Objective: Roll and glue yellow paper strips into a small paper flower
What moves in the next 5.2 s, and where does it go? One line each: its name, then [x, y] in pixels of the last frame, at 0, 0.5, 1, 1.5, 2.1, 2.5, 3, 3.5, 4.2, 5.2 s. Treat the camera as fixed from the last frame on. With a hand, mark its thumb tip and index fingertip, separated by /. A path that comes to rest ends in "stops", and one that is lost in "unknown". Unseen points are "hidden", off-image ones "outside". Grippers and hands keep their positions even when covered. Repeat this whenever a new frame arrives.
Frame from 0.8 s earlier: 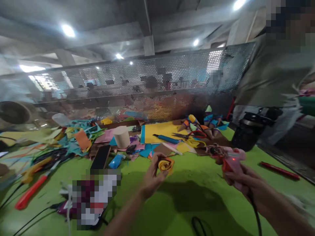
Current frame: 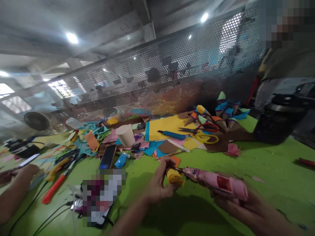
left hand: [179, 182]/[175, 167] [180, 186]/[178, 170] [180, 189]/[178, 170] [179, 188]/[177, 169] [181, 189]/[178, 169] [180, 186]/[177, 169] [179, 187]/[177, 169] [180, 189]/[179, 171] [177, 184]/[176, 168] [182, 187]/[178, 171]
right hand: [213, 195]/[204, 179] [211, 196]/[206, 181] [211, 197]/[205, 182] [212, 195]/[208, 182] [209, 194]/[212, 195] [214, 194]/[210, 180] [211, 199]/[209, 190] [209, 196]/[219, 205] [210, 193]/[214, 198] [208, 193]/[206, 187]

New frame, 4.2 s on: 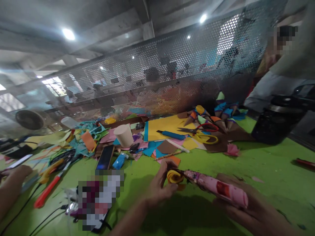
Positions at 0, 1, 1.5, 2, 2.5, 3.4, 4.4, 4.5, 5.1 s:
rolled yellow paper flower: [175, 178] [178, 181] [177, 181] [178, 182] [174, 178] [173, 175] [168, 167] [168, 167] [169, 177]
pink hot glue gun: [218, 187] [216, 184] [219, 185] [218, 186] [217, 186] [218, 185] [236, 174] [236, 174] [231, 207]
left hand: [178, 186]/[176, 169] [182, 189]/[178, 172] [181, 189]/[178, 172] [182, 191]/[179, 172] [179, 186]/[176, 169] [176, 182]/[175, 167] [171, 174]/[166, 160] [171, 175]/[166, 160] [174, 182]/[166, 163]
right hand: [212, 194]/[216, 200] [210, 195]/[207, 188] [214, 197]/[207, 184] [211, 196]/[209, 188] [211, 197]/[214, 198] [212, 195]/[213, 196] unknown

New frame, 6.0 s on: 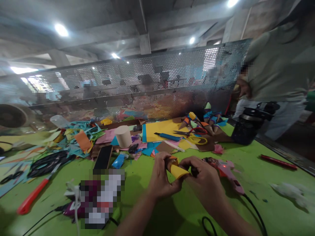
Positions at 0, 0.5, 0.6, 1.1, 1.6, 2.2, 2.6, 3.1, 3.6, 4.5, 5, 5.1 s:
left hand: [181, 175]/[173, 158] [180, 177]/[173, 158] [181, 177]/[174, 158] [184, 180]/[176, 161] [186, 182]/[177, 162] [179, 171]/[179, 164] [176, 168]/[177, 164] [176, 168]/[177, 163] [175, 167]/[174, 162] [177, 168]/[176, 165] [179, 170]/[178, 166] [180, 171]/[179, 166]
right hand: [187, 174]/[181, 169] [187, 170]/[179, 167] [187, 167]/[180, 166] [185, 160]/[181, 164] [186, 162]/[177, 163] [187, 163]/[178, 163] [185, 161]/[178, 164] [182, 162]/[177, 164] [183, 162]/[176, 163] [182, 161]/[178, 167] [184, 162]/[181, 167] [184, 162]/[180, 164]

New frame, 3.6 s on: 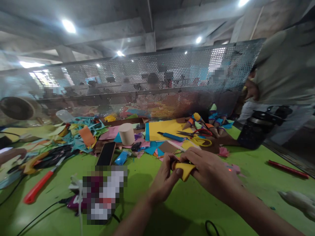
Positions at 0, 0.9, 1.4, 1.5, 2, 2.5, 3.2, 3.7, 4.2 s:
rolled yellow paper flower: [184, 170] [183, 171] [186, 172] [186, 172] [186, 173] [181, 164] [180, 167] [176, 167] [176, 165]
left hand: [180, 167]/[178, 163] [182, 168]/[180, 165] [184, 171]/[183, 167] [185, 171]/[183, 167] [186, 172]/[185, 164] [176, 162]/[176, 162] [189, 176]/[180, 161] [182, 169]/[176, 160] [184, 168]/[175, 158]
right hand: [188, 163]/[181, 164] [187, 162]/[183, 168] [189, 163]/[186, 168] [190, 163]/[186, 165] [193, 167]/[180, 163] [188, 156]/[180, 152] [183, 163]/[178, 164] [177, 165]/[171, 163] [182, 166]/[177, 163]

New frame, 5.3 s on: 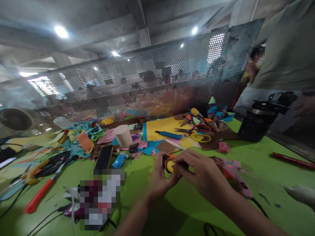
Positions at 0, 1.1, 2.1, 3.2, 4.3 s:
left hand: [180, 169]/[171, 160] [175, 171]/[166, 157] [178, 172]/[170, 159] [179, 173]/[169, 159] [181, 176]/[170, 160]
right hand: [175, 164]/[175, 166] [173, 166]/[182, 174] [179, 165]/[179, 169] [180, 166]/[177, 166] [185, 163]/[177, 166]

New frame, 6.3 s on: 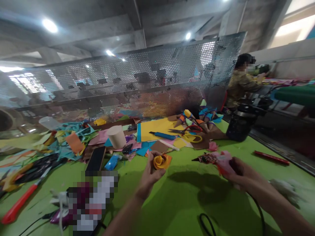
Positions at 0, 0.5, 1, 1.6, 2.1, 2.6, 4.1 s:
pink hot glue gun: hidden [200, 163] [191, 165] stops

